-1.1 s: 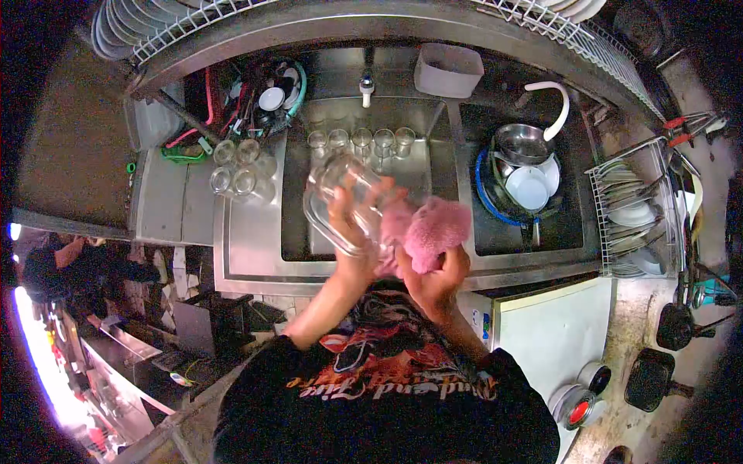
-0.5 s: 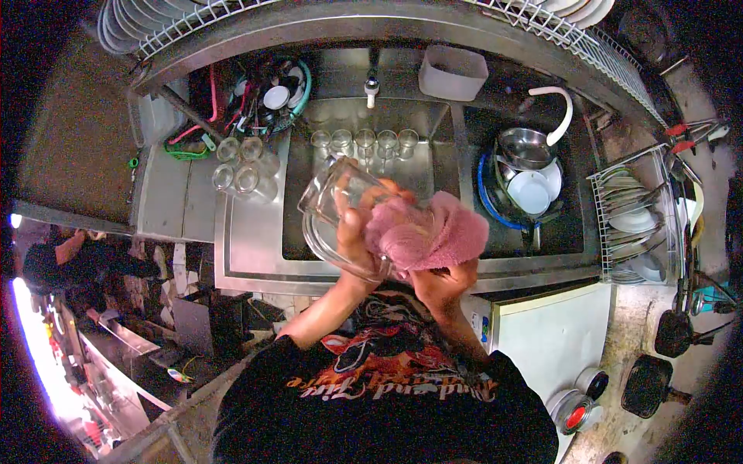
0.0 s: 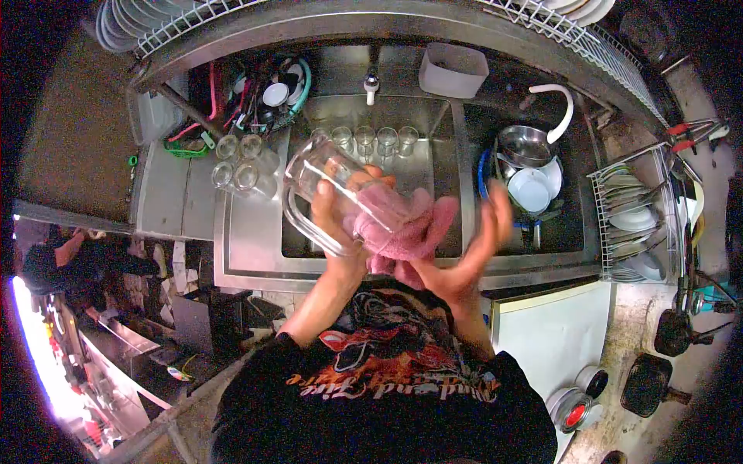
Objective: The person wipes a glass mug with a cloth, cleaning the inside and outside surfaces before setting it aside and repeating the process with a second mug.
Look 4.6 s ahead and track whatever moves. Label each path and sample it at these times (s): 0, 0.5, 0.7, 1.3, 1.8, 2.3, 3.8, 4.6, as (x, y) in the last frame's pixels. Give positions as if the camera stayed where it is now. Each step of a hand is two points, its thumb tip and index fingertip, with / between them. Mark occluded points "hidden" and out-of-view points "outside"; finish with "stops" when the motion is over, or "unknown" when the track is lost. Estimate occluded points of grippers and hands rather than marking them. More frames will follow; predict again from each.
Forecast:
clear glass mug with handle: (346, 195) (371, 221) (350, 203) (387, 232) (377, 214) (319, 185) (397, 282) (375, 241)
pink cloth: (402, 227) (391, 236) (378, 220) (402, 234) (379, 213) (430, 274) (421, 223) (423, 255)
left hand: (319, 185)/(349, 159) (358, 231)/(367, 192) (333, 197)/(366, 173) (409, 261)/(417, 187) (387, 235)/(401, 186) (286, 193)/(342, 131) (385, 249)/(420, 247) (388, 240)/(362, 174)
right hand: (412, 243)/(454, 215) (408, 213)/(442, 171) (389, 253)/(440, 199) (448, 248)/(428, 246) (420, 245)/(421, 228) (445, 217)/(425, 220) (423, 233)/(416, 208) (406, 238)/(430, 207)

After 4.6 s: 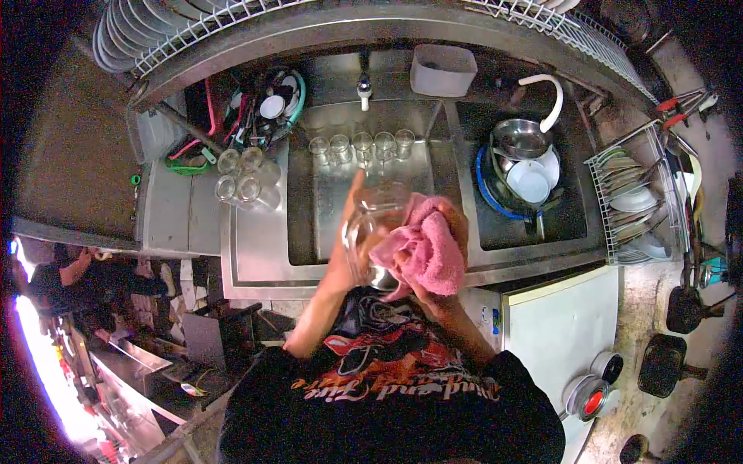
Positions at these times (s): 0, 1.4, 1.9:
clear glass mug with handle: (378, 235) (306, 277) (316, 287)
pink cloth: (426, 246) (342, 268) (371, 215)
left hand: (391, 233)/(361, 174) (314, 268)/(311, 196) (352, 291)/(346, 209)
right hand: (409, 231)/(429, 199) (315, 259)/(320, 230) (365, 224)/(362, 197)

